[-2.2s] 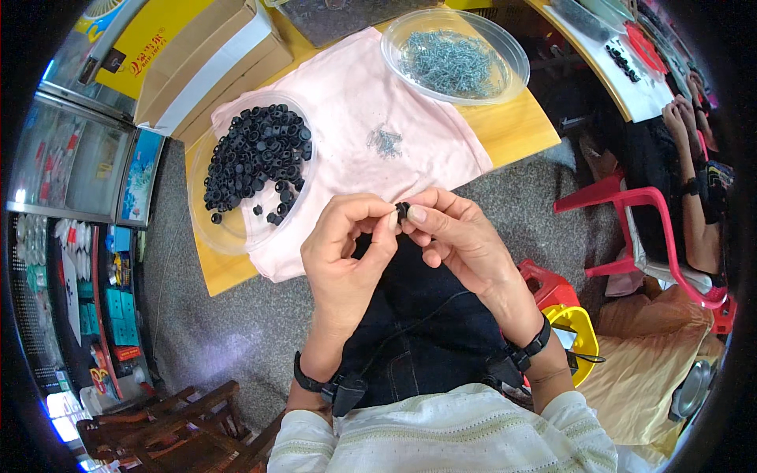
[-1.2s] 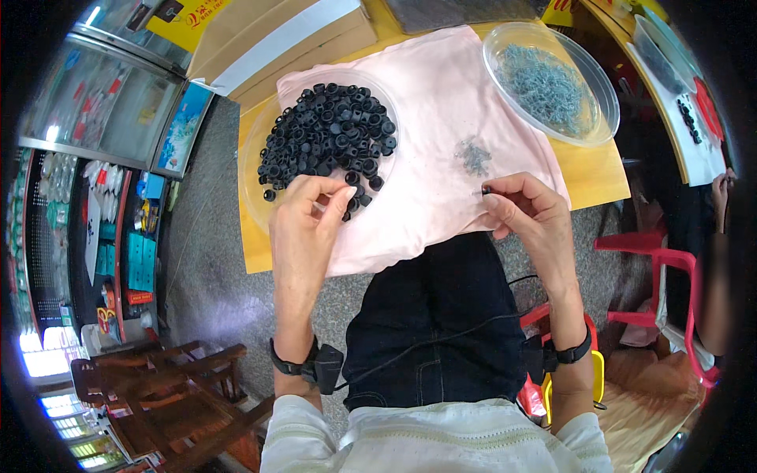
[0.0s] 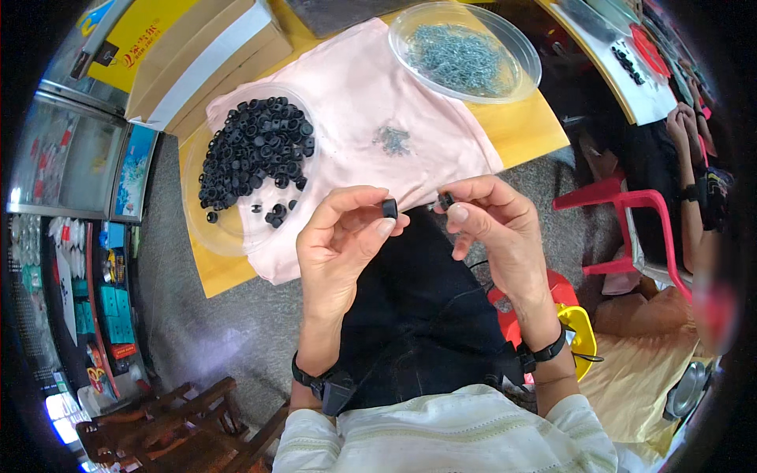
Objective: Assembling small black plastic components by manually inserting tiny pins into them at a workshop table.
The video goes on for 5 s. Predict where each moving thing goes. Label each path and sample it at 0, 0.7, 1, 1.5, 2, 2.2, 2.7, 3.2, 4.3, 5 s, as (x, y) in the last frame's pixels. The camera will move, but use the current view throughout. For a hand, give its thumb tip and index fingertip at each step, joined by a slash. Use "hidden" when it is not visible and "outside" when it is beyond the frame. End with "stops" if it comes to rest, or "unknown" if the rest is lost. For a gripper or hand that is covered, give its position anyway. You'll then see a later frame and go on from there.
small black plastic plug: (446, 200) (439, 199) (435, 197) (425, 194) (424, 197) (425, 198) (423, 207) (429, 201) (423, 214) (410, 129)
round black plastic cap: (389, 209) (416, 209) (413, 202) (402, 202) (412, 201) (413, 202) (416, 209) (422, 205) (419, 217) (407, 131)
tiny metal spring pin: (433, 206) (430, 206) (427, 200) (415, 197) hidden hidden hidden hidden hidden hidden
left hand: (386, 224)/(378, 192) (414, 223)/(406, 196) (409, 215)/(399, 190) (397, 212)/(390, 186) (407, 216)/(401, 191) (408, 218)/(405, 191) (410, 226)/(408, 203) (416, 220)/(414, 203) (416, 233)/(410, 221) (323, 234)/(323, 221)
right hand: (459, 210)/(446, 189) (455, 204)/(439, 190) (447, 205)/(435, 185) (433, 210)/(434, 185) (436, 219)/(436, 185) (438, 219)/(437, 183) (439, 229)/(435, 194) (439, 215)/(438, 191) (431, 234)/(433, 208) (408, 154)/(407, 129)

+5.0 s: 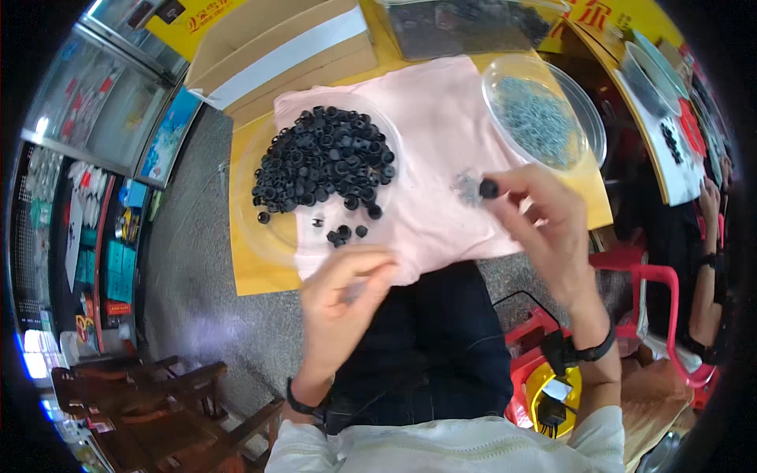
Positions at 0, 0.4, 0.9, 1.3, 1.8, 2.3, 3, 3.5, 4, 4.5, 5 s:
small black plastic plug: (318, 222) (314, 229) (358, 241) (420, 228) (484, 215) (489, 209) (491, 234) (489, 247) (484, 217) (483, 217) (493, 257)
round black plastic cap: (344, 232) (344, 232) (344, 232) (344, 232) (344, 232) (344, 232) (344, 232) (344, 232) (344, 232) (337, 225) (447, 272)
tiny metal spring pin: hidden hidden hidden hidden hidden hidden (484, 240) hidden hidden hidden (482, 263)
left hand: (386, 266)/(388, 254) (312, 242)/(307, 225) (356, 252)/(351, 240) (467, 267)/(460, 255) (438, 188)/(435, 178) (429, 190)/(426, 184) (471, 250)/(471, 243) (477, 264)/(473, 257) (331, 238)/(326, 222) (334, 236)/(335, 215) (448, 290)/(437, 257)
right hand: (484, 211)/(487, 187) outside (453, 188)/(440, 159) (477, 282)/(485, 256) (491, 227)/(494, 215) (496, 223)/(490, 211) (510, 237)/(491, 231) (493, 258)/(485, 241) (492, 222)/(482, 212) (491, 224)/(483, 212) (502, 268)/(492, 247)

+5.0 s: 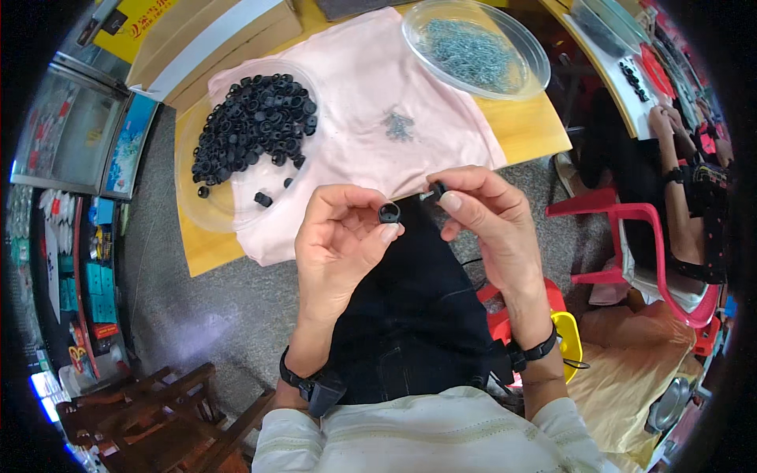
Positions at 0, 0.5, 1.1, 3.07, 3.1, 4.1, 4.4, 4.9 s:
small black plastic plug: (438, 189) (440, 201) (444, 191) (437, 195) (436, 195) (416, 170) outside hidden
round black plastic cap: (389, 213) (414, 211) (420, 200) (429, 199) (429, 199) (413, 174) outside hidden
left hand: (391, 231)/(374, 195) (414, 232)/(405, 199) (413, 216)/(409, 189) (424, 212)/(420, 197) (424, 212)/(421, 197) (407, 201)/(396, 171) (267, 219)/(263, 203) (256, 221)/(251, 198)
right hand: (449, 199)/(435, 178) (454, 209)/(437, 190) (460, 197)/(441, 178) (442, 219)/(450, 181) (442, 219)/(450, 181) (422, 188)/(422, 154) (412, 7)/outside outside

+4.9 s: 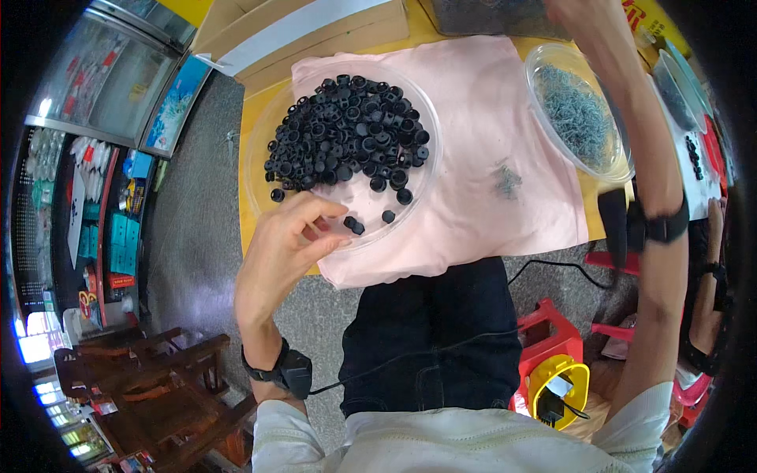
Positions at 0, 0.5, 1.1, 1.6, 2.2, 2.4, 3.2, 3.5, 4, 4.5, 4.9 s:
small black plastic plug: (350, 222) (384, 204) (474, 252) (534, 240) (539, 217) (549, 213) (539, 254) (530, 260) (545, 223) (544, 232) (521, 278)
round black plastic cap: hidden hidden hidden hidden hidden hidden hidden hidden hidden (390, 185) (494, 250)
tiny metal spring pin: hidden hidden hidden hidden hidden (511, 183) (530, 255) hidden hidden hidden (504, 281)
left hand: (342, 240)/(340, 213) (374, 217)/(374, 196) (454, 261)/(464, 242) (502, 238)/(518, 216) (496, 168)/(499, 160) (499, 187)/(503, 178) (513, 263)/(515, 259) (513, 264)/(515, 263) (364, 199)/(362, 187) (383, 199)/(384, 179) (482, 264)/(491, 243)
right hand: outside (518, 238)/(512, 217) (484, 258)/(471, 242) (533, 248)/(533, 235) (541, 227)/(549, 226) (550, 227)/(546, 210) (545, 263)/(533, 241) (535, 266)/(526, 246) (552, 231)/(544, 214) (551, 241)/(546, 221) (523, 289)/(518, 267)

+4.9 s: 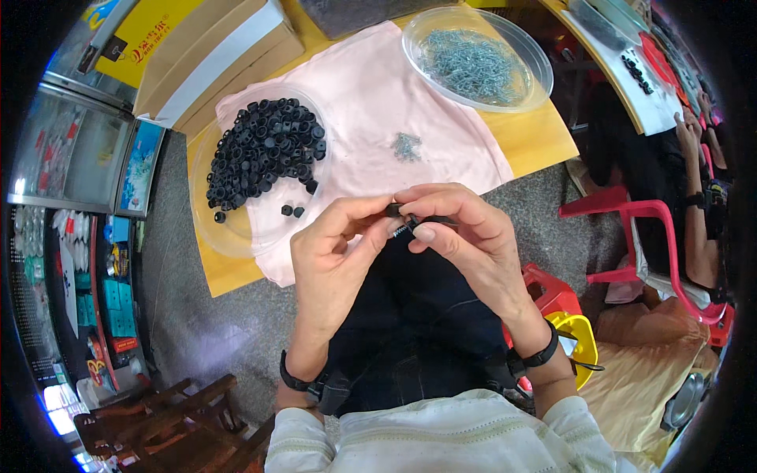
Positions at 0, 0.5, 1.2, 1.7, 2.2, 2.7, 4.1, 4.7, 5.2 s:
small black plastic plug: (410, 221) (430, 213) (436, 199) (411, 208) (414, 207) (419, 206) (432, 194) stops
round black plastic cap: (393, 209) (405, 201) (390, 213) (382, 217) (399, 217) (404, 211) (415, 200) (423, 199) (425, 201)
tiny metal spring pin: (399, 231) (417, 222) (424, 205) (399, 212) hidden hidden hidden hidden hidden
left hand: (386, 226)/(387, 203) (396, 220)/(392, 190) (390, 229)/(381, 199) (371, 226)/(372, 206) (394, 231)/(386, 205) (396, 226)/(393, 202) (407, 209)/(407, 185) (418, 212)/(415, 187) (421, 217)/(419, 192)
right hand: (422, 233)/(410, 213) (438, 223)/(425, 199) (451, 205)/(430, 190) (426, 217)/(413, 199) (424, 222)/(420, 197) (431, 214)/(421, 193) (445, 204)/(438, 185) (441, 216)/(445, 187) (445, 211)/(445, 187)

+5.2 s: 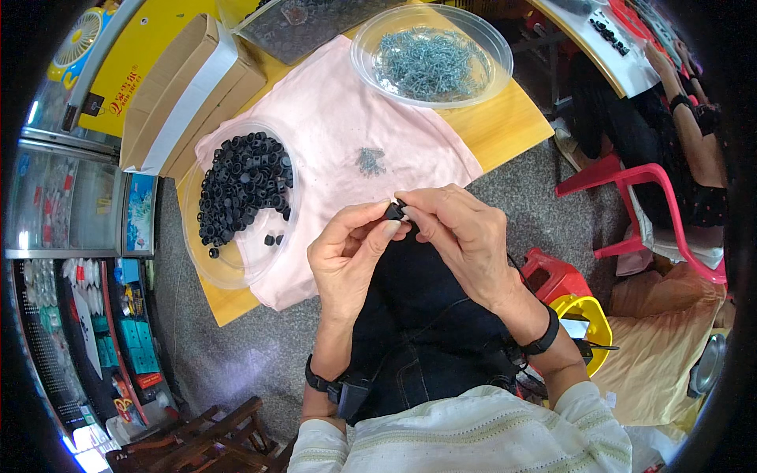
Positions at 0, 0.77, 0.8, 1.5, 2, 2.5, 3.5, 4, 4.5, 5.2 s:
small black plastic plug: (399, 207) (407, 208) (406, 208) (408, 198) (390, 211) (389, 204) (338, 112) hidden hidden hidden
round black plastic cap: (393, 213) (402, 211) (402, 211) (403, 203) (386, 214) (388, 211) (337, 115) hidden hidden hidden
small black plastic plug: (270, 239) (270, 239) (270, 239) (270, 239) (270, 239) (270, 239) (270, 239) (270, 239) (286, 230) (412, 174)
left hand: (392, 229)/(386, 205) (399, 226)/(391, 212) (400, 226)/(392, 213) (401, 218)/(394, 205) (381, 223)/(376, 211) (355, 219)/(375, 211) (279, 273)/(292, 266) (279, 245)/(276, 229) (287, 243)/(279, 230) (367, 170)/(370, 156)
right hand: (414, 219)/(409, 196) (415, 225)/(411, 191) (415, 224)/(411, 191) (413, 220)/(411, 189) (401, 224)/(397, 204) (392, 225)/(395, 197) (353, 130)/(336, 99) outside (351, 220)/(343, 209) (420, 185)/(419, 169)

